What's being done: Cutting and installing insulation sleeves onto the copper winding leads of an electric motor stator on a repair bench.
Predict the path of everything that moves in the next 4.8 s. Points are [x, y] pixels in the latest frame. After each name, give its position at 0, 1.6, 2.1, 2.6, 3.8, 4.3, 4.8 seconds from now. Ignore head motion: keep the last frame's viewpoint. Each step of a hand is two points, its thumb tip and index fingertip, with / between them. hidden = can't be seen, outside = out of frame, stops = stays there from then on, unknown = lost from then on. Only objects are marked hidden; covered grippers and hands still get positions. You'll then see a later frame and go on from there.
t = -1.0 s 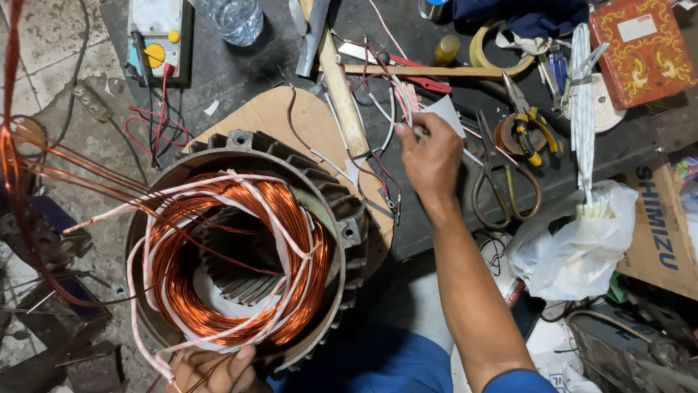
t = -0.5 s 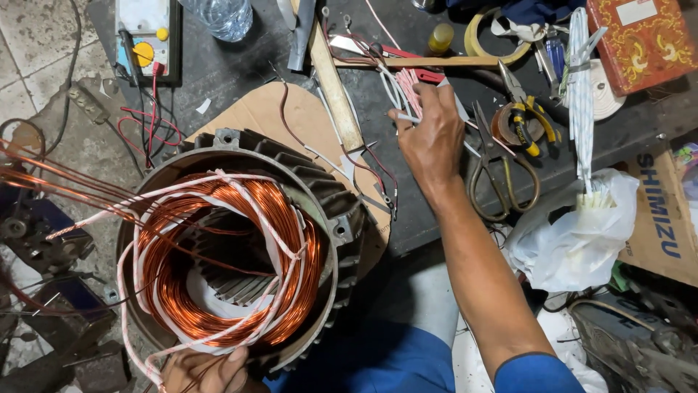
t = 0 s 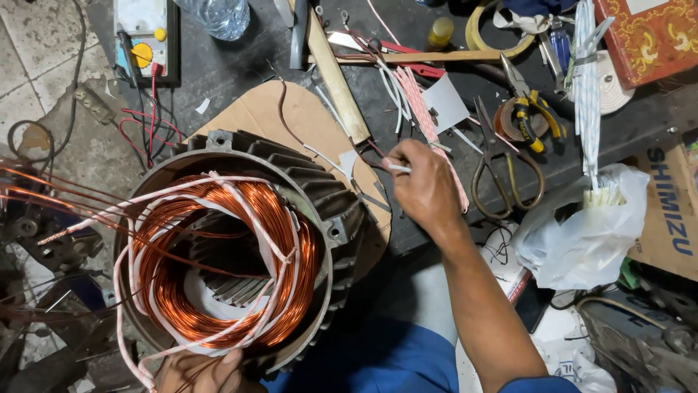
short white sleeve piece: [399, 169] [450, 150] [562, 204] hidden hidden hidden hidden
tied bundle of long white sleeves: [587, 91] [587, 91] [587, 91] [587, 91] [614, 119] [587, 216] [642, 232]
white plastic bag of sleeves: [580, 233] [580, 233] [580, 233] [603, 224] [582, 257] stops
right hand: [393, 168]/[392, 166] [451, 158]/[444, 156] [559, 211]/[549, 215] [578, 234]/[582, 225] [646, 86]/[632, 105] [568, 236]/[577, 236] [606, 254]/[615, 254]

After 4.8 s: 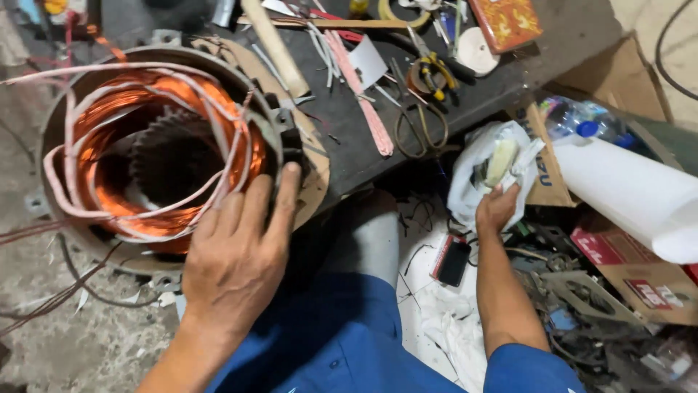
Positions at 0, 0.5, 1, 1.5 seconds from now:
tied bundle of long white sleeves: [520, 167] [487, 181] [497, 194] [489, 183]
left hand: [269, 201]/[293, 164] [264, 200]/[286, 161] [257, 207]/[271, 168] [263, 206]/[273, 171]
right hand: [500, 189]/[506, 188] [483, 194]/[492, 199] [499, 212]/[521, 221] [515, 181]/[535, 187]

